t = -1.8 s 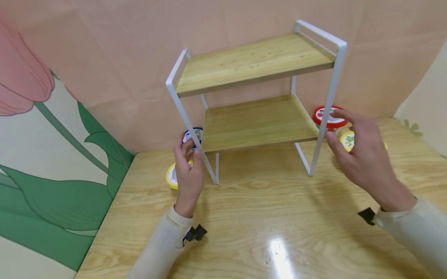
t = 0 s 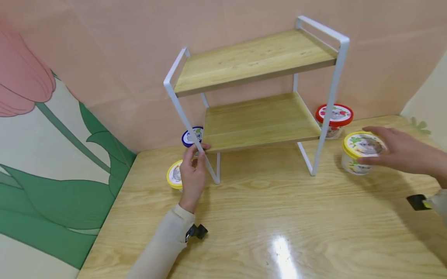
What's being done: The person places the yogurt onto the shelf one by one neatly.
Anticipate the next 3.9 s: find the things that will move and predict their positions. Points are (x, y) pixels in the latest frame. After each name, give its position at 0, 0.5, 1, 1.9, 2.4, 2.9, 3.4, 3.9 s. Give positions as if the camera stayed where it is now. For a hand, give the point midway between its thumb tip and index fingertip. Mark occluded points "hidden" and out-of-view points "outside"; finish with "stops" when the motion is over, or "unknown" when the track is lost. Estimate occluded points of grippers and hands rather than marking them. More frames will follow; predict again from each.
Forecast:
yogurt cup with yellow lid: (362, 152) (363, 156) (363, 160) (358, 165) (355, 166) (354, 167) (350, 177) (349, 180)
right hand: (369, 145) (375, 149) (375, 153) (370, 158) (367, 161) (367, 162) (363, 174) (375, 175)

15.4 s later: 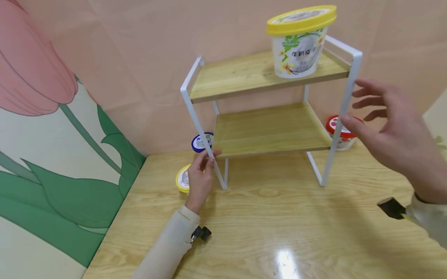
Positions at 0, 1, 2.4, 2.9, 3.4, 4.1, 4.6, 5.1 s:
yogurt cup with red lid: (344, 133) (344, 133) (344, 131) (344, 131) (346, 135) (351, 141) (356, 146) (357, 152)

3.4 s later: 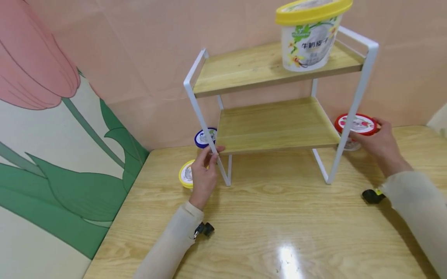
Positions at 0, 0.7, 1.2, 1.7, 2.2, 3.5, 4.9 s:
yogurt cup with red lid: (355, 132) (359, 138) (364, 144) (366, 150) (368, 158) (368, 161) (371, 175)

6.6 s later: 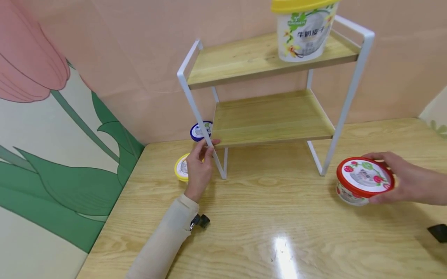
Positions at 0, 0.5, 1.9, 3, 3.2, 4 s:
yogurt cup with red lid: (362, 180) (359, 181) (328, 183) (305, 183) stops
right hand: (377, 176) (377, 177) (342, 182) (318, 183) (317, 182) (317, 178)

